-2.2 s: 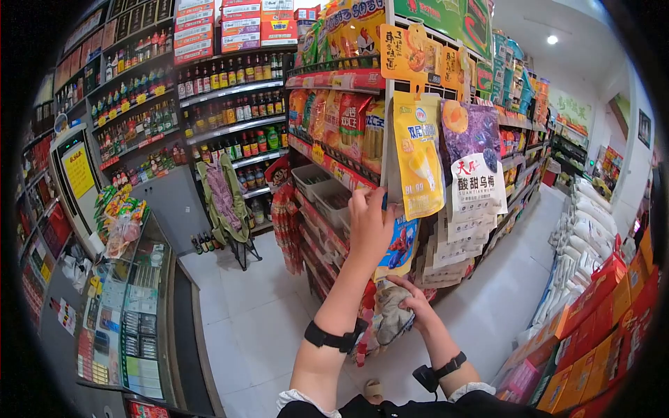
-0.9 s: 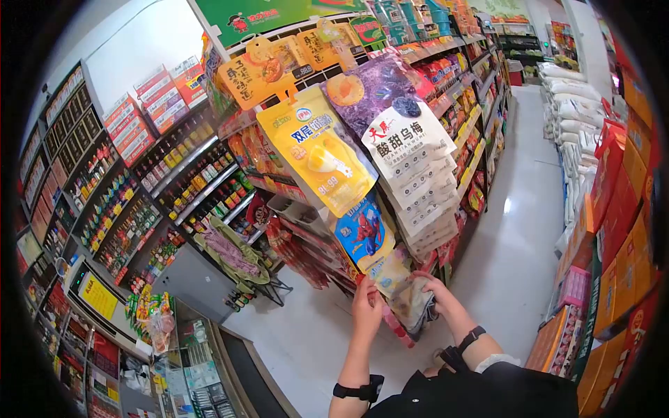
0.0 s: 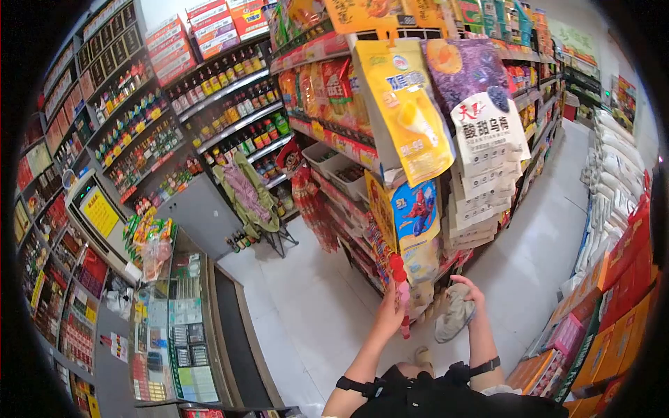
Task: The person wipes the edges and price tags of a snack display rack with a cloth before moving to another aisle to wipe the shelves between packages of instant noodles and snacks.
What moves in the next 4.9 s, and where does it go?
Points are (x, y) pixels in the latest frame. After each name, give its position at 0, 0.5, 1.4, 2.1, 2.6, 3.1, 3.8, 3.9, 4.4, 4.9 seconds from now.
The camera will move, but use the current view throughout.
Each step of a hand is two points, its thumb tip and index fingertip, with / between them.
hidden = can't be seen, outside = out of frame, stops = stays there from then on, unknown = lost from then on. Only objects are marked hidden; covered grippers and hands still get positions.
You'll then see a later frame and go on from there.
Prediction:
gray cleaning cloth: (455, 312) (446, 321) (384, 302) (376, 293) (372, 295) (361, 248) (368, 249) (369, 250) (368, 261) (373, 274)
yellow M&M's sign with candy strips: (387, 235) (392, 230) (404, 230) (391, 226) (386, 224) (372, 216) (370, 217) (371, 217) (380, 225) (383, 226)
left hand: (402, 302)/(390, 278) (371, 292)/(368, 281) (368, 214)/(367, 199) (353, 205)/(352, 201) (354, 202)/(354, 199) (357, 206)/(355, 201) (355, 199)/(354, 195) (358, 200)/(358, 197) (368, 210)/(369, 207) (360, 213)/(367, 209)
right hand: (468, 296)/(453, 277) (442, 295)/(435, 289) (396, 279)/(406, 275) (391, 269)/(398, 266) (382, 266)/(396, 267) (379, 204)/(391, 203) (386, 216)/(392, 225) (387, 216)/(394, 223) (387, 236)/(408, 219) (394, 251)/(419, 234)

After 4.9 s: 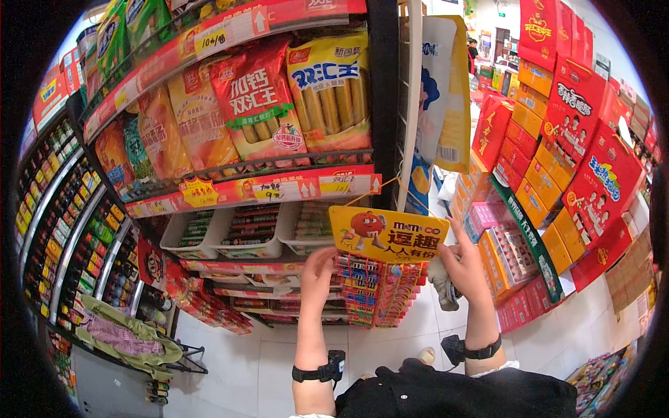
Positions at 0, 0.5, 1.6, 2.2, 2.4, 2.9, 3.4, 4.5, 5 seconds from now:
gray cleaning cloth: (442, 284) (439, 318) (324, 315) (410, 235) (378, 233) (412, 238) (348, 242) (440, 295) (474, 276)
yellow M&M's sign with candy strips: (387, 247) (388, 245) (388, 245) (377, 237) (394, 241) (377, 238) (388, 243) (387, 245) (398, 247)
left hand: (331, 259)/(331, 250) (360, 314)/(355, 289) (308, 318)/(280, 299) (420, 245)/(416, 228) (380, 232)/(372, 218) (418, 242)/(409, 228) (341, 233)/(331, 226) (437, 293)/(427, 266) (384, 237)/(396, 209)
right hand: (443, 250)/(448, 220) (433, 291)/(428, 293) (441, 254)/(457, 225) (436, 248)/(430, 236) (434, 249)/(428, 238) (434, 250)/(427, 238) (431, 246)/(427, 238) (439, 311)/(440, 269) (484, 271)/(479, 249)

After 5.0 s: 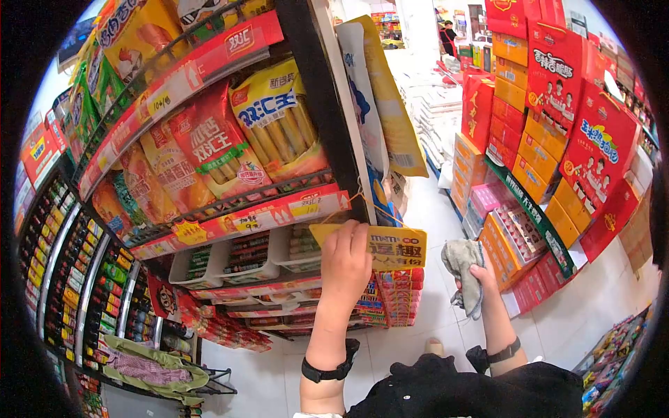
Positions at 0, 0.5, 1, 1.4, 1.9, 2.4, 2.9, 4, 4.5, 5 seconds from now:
gray cleaning cloth: (464, 274) (445, 254) (448, 257) (448, 289) (457, 289) (496, 254) (525, 194) (414, 105) (366, 92) (332, 88)
yellow M&M's sign with candy strips: (378, 257) (375, 262) (377, 261) (375, 262) (375, 259) (384, 249) (467, 209) hidden hidden hidden
left hand: (359, 251)/(365, 222) (362, 243)/(364, 230) (368, 242)/(366, 233) (368, 242)/(367, 236) (370, 242)/(366, 228) (374, 247)/(360, 226) (527, 188)/(512, 158) (415, 112)/(406, 106) (370, 105)/(368, 97) (339, 93)/(335, 89)
right hand: (473, 267)/(468, 244) (444, 238)/(433, 239) (450, 245)/(437, 240) (447, 283)/(441, 273) (460, 281)/(453, 275) (500, 245)/(490, 240) (530, 191)/(522, 178) (429, 107)/(419, 101) (376, 94)/(370, 84) (338, 91)/(333, 84)

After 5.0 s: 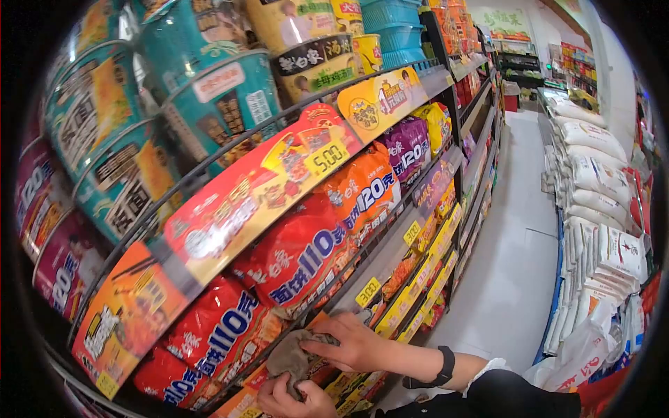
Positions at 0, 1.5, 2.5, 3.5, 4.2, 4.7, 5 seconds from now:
gray cleaning cloth: (295, 357) (423, 194) (453, 157) (463, 119) (470, 107) stops
left hand: (293, 382)/(282, 375) (430, 211)/(428, 197) (458, 173)/(456, 161) (470, 129)/(467, 121) (481, 117)/(476, 108) (482, 117)/(477, 106) (479, 124)/(475, 111)
right hand: (327, 354)/(306, 345) (436, 194)/(430, 174) (460, 161)/(456, 146) (469, 123)/(462, 111) (477, 107)/(470, 99) stops

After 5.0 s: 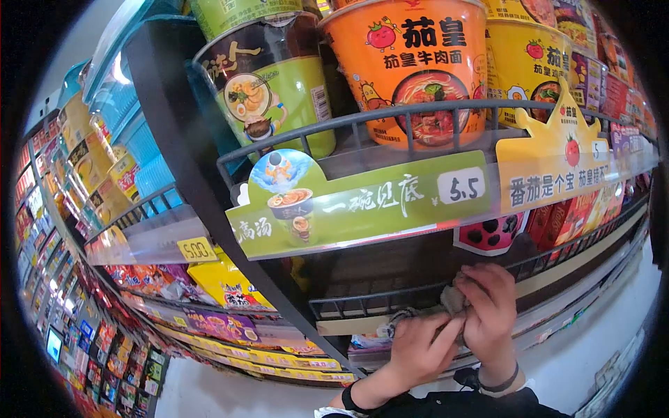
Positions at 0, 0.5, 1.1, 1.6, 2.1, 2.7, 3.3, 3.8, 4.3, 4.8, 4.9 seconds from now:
gray cleaning cloth: (447, 305) (379, 322) (389, 272) (364, 266) (346, 269) (357, 251) (374, 265) (379, 250) (348, 288) (391, 252) (393, 251)
left hand: (446, 341)/(462, 316) (375, 348)/(367, 334) (379, 313)/(361, 293) (379, 317)/(363, 300) (375, 317)/(363, 300) (376, 317)/(363, 299) (374, 319)/(361, 300) stops
right hand: (463, 305)/(462, 283) (389, 347)/(381, 316) (411, 263)/(398, 240) (373, 255)/(369, 251) (385, 286)/(354, 257) (392, 252)/(354, 247) (410, 277)/(365, 257) (402, 253)/(365, 236) (367, 287)/(331, 282) (403, 244)/(363, 239) (417, 250)/(374, 243)

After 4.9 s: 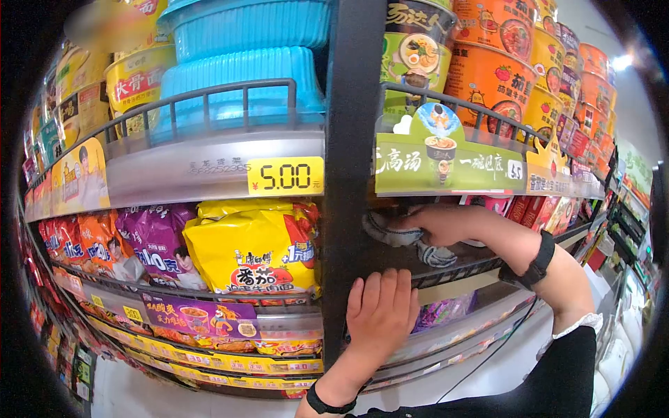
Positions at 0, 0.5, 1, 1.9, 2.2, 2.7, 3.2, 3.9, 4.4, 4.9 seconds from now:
gray cleaning cloth: (406, 236) (421, 264) (456, 258) (464, 279) (464, 282) (502, 298) (519, 296) (486, 307) (481, 297) (479, 297)
left hand: (412, 294)/(404, 274) (413, 294)/(401, 274) (402, 293)/(392, 278) (400, 291)/(395, 272) (401, 288)/(397, 271) (402, 286)/(394, 272) (410, 283)/(398, 267) (437, 276)/(414, 269) (413, 284)/(401, 265) (490, 338)/(495, 314)
right hand: (427, 236)/(387, 229) (453, 266)/(416, 257) (487, 283)/(470, 275) (474, 305)/(466, 293) (471, 308)/(465, 293) (511, 321)/(510, 299) (521, 308)/(529, 286) (486, 296)/(482, 281) (488, 285)/(484, 274) (485, 301)/(477, 284)

